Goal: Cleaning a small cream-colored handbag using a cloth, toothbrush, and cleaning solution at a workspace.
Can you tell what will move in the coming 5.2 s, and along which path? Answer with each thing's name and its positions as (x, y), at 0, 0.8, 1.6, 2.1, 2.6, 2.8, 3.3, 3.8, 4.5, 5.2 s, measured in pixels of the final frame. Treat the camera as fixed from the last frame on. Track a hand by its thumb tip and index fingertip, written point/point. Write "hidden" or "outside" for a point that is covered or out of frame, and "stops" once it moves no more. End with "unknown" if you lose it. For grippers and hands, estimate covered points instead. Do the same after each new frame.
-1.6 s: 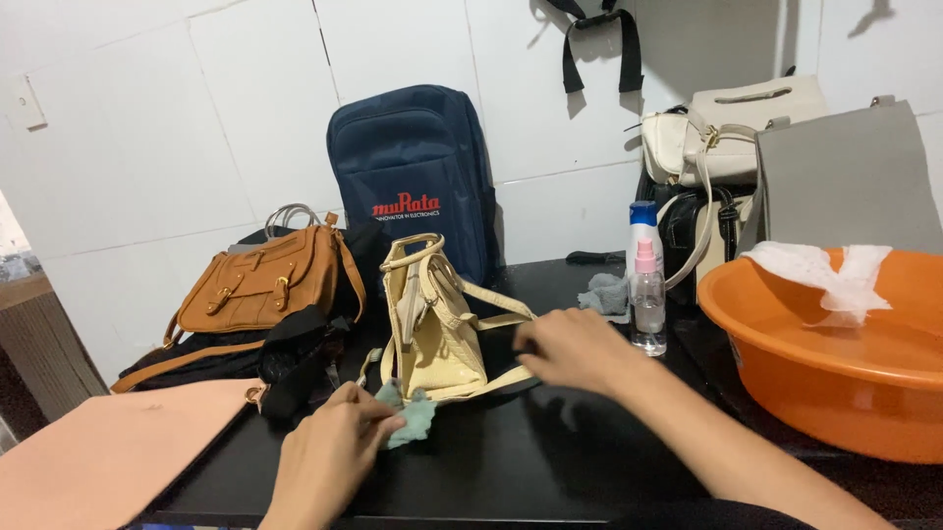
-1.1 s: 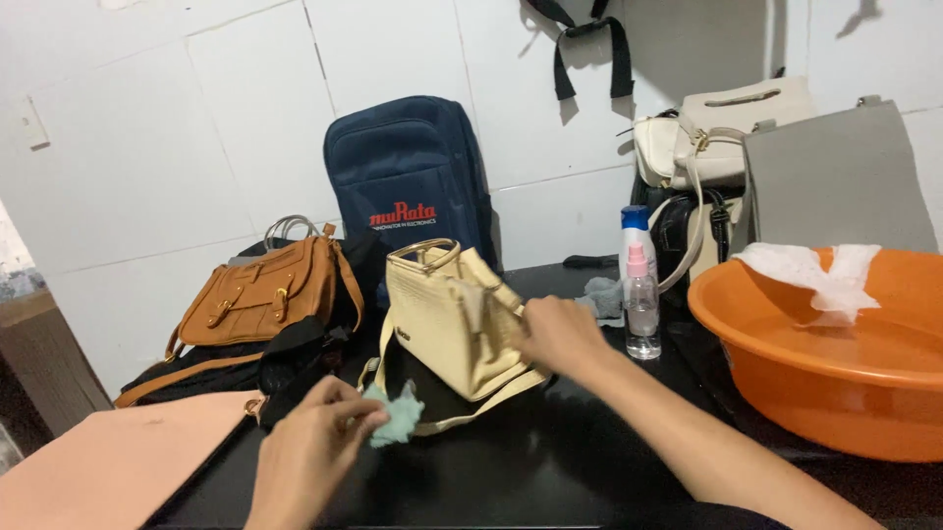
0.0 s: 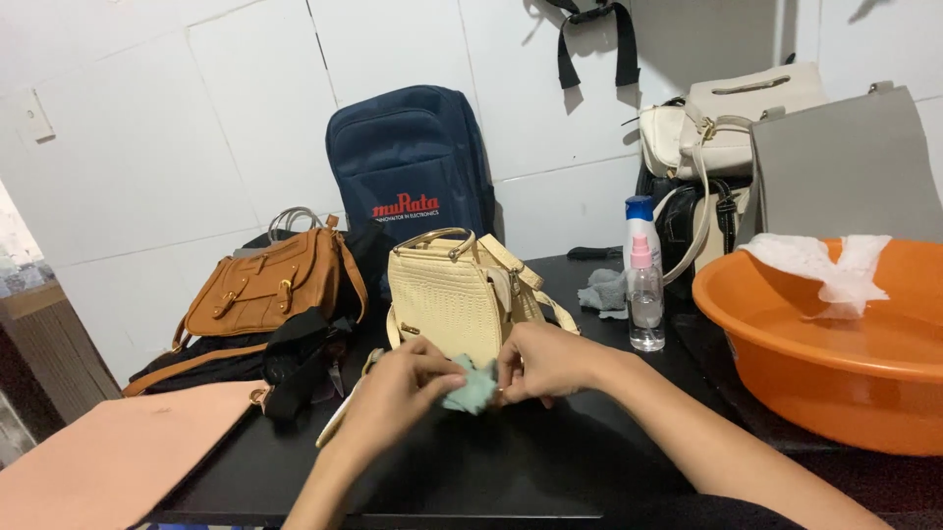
small green cloth: (470, 386) (444, 378) (461, 385) (517, 405) (482, 397) (478, 395) (419, 349) (524, 383) (519, 327) (526, 248)
left hand: (464, 382)/(467, 377) (440, 374)/(438, 372) (450, 383)/(454, 380) (508, 396)/(506, 396) (476, 389)/(470, 387) (473, 390)/(466, 384) (397, 346)/(402, 347) (506, 374)/(510, 373) (507, 332)/(498, 328) (519, 252)/(509, 255)
right hand: (502, 401)/(508, 402) (541, 393)/(553, 390) (490, 350)/(509, 344) (553, 308)/(563, 314) (516, 401)/(524, 401) (529, 388)/(535, 390) (520, 342)/(546, 343) (533, 365)/(561, 365) (546, 328)/(557, 316) (555, 325)/(565, 322)

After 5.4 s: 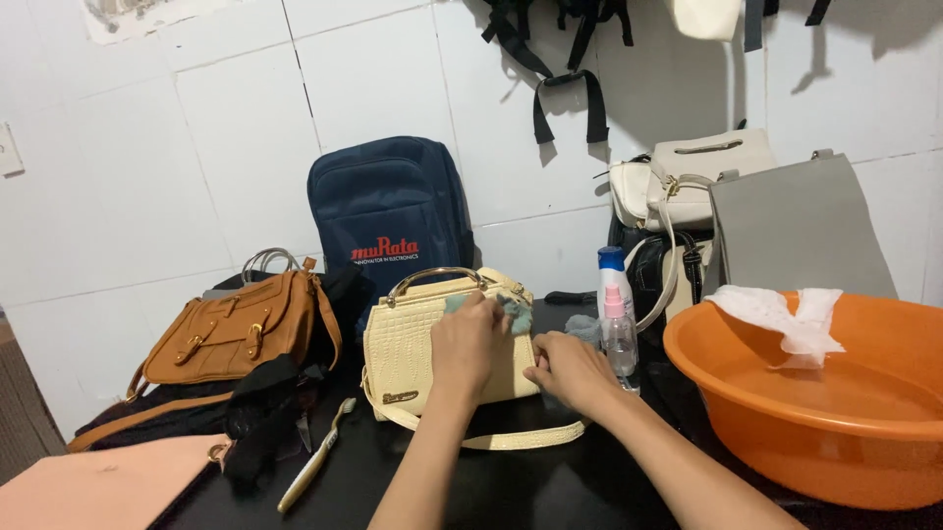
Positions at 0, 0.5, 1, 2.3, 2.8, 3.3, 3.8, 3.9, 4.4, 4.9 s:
small cream handbag: (442, 342) (443, 341) (447, 341) (451, 341) (451, 343) (452, 343) (455, 344) (461, 347) (468, 356) (455, 358)
small green cloth: (510, 312) (519, 336) (498, 387) (426, 362) (420, 362) (376, 305) (381, 310) (387, 313) (422, 320) (396, 317)
left hand: (503, 321)/(496, 322) (512, 342)/(505, 342) (485, 387)/(489, 385) (415, 368)/(413, 368) (407, 364)/(406, 362) (367, 311)/(366, 308) (371, 317)/(367, 318) (380, 321)/(373, 324) (423, 327)/(406, 376) (397, 315)/(391, 319)
right hand: (532, 374)/(543, 370) (537, 373)/(540, 358) (537, 374)/(537, 371) (534, 377)/(534, 374) (531, 381)/(533, 375) (527, 379)/(532, 372) (539, 371)/(537, 363) (546, 362)/(547, 361) (469, 405)/(477, 378) (456, 386)/(482, 369)

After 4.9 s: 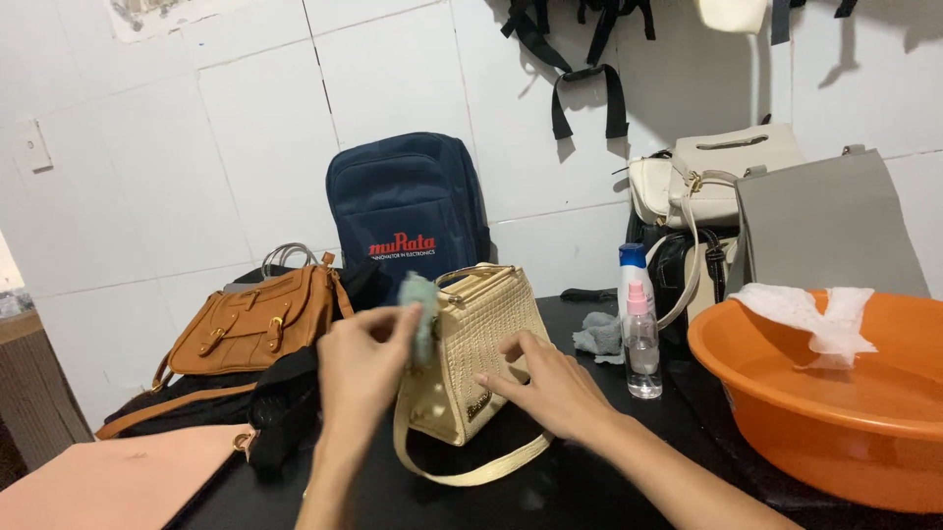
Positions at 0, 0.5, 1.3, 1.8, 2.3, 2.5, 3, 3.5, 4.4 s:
small cream handbag: (474, 350) (476, 350) (485, 350) (484, 350) (504, 331) (513, 332) (515, 329) (488, 333) (487, 333)
small green cloth: (418, 309) (425, 323) (422, 379) (426, 397) (492, 397) (451, 386) (467, 395) (502, 413) (491, 358)
left hand: (420, 307)/(413, 311) (422, 325)/(423, 340) (419, 386)/(417, 384) (418, 414)/(410, 418) (484, 399)/(477, 394) (442, 390)/(434, 388) (463, 401)/(448, 398) (494, 422)/(487, 409) (478, 347)/(478, 360)
right hand: (477, 378)/(501, 361) (460, 393)/(494, 328) (458, 402)/(500, 334) (465, 398)/(499, 338) (562, 346)/(547, 337) (565, 322)/(568, 271) (522, 346)/(539, 337) (555, 334)/(552, 326) (547, 334)/(548, 324)

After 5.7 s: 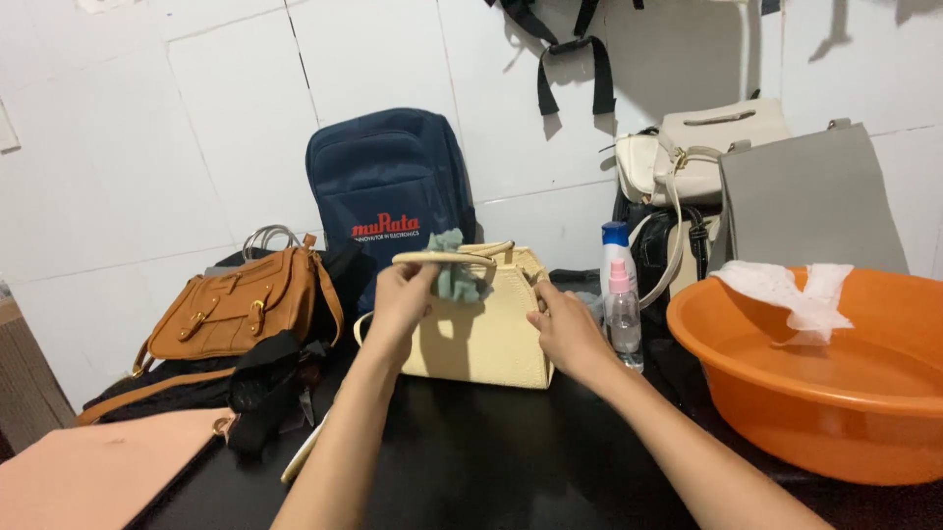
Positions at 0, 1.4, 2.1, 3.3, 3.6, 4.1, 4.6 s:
small cream handbag: (471, 321) (481, 318) (470, 317) (479, 318) (483, 316) (483, 306) (495, 314)
small green cloth: (454, 268) hidden (406, 280) (437, 296) (471, 342) (534, 371) (420, 384)
left hand: (434, 267)/(442, 273) (452, 238)/(460, 234) (399, 275)/(394, 276) (420, 303)/(428, 300) (458, 340)/(462, 337) (512, 372)/(501, 365) (410, 374)/(399, 366)
right hand: (530, 317)/(531, 306) (528, 320)/(529, 310) (530, 319)/(532, 306) (533, 322)/(532, 304) (536, 319)/(535, 304) (536, 315)/(543, 317) (562, 301)/(561, 287)

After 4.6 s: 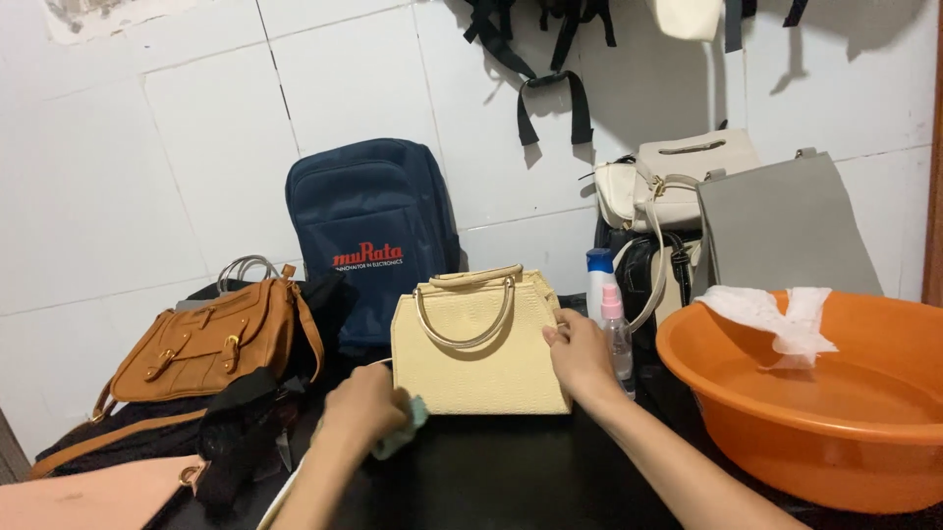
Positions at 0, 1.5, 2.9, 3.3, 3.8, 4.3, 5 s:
small green cloth: (404, 421) (398, 384) (437, 373) (460, 396) (534, 396) (527, 380) (495, 365)
left hand: (393, 411)/(382, 403) (396, 366)/(394, 362) (430, 358)/(430, 352) (460, 385)/(457, 381) (513, 401)/(517, 392) (512, 405)/(519, 369) (475, 369)/(479, 365)

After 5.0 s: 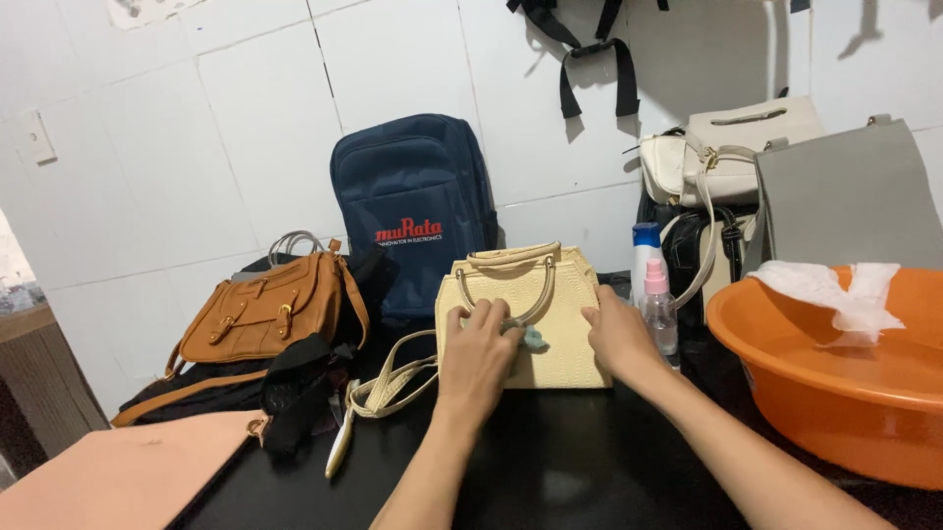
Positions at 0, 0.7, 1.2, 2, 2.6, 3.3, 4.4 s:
small green cloth: (530, 339) (549, 380) (512, 344) (516, 346) (496, 355) (536, 342) (547, 357)
left hand: (510, 342)/(515, 339) (527, 377)/(537, 387) (491, 352)/(503, 353) (501, 358)/(507, 354) (479, 372)/(483, 364) (521, 343)/(529, 334) (534, 379)/(537, 372)

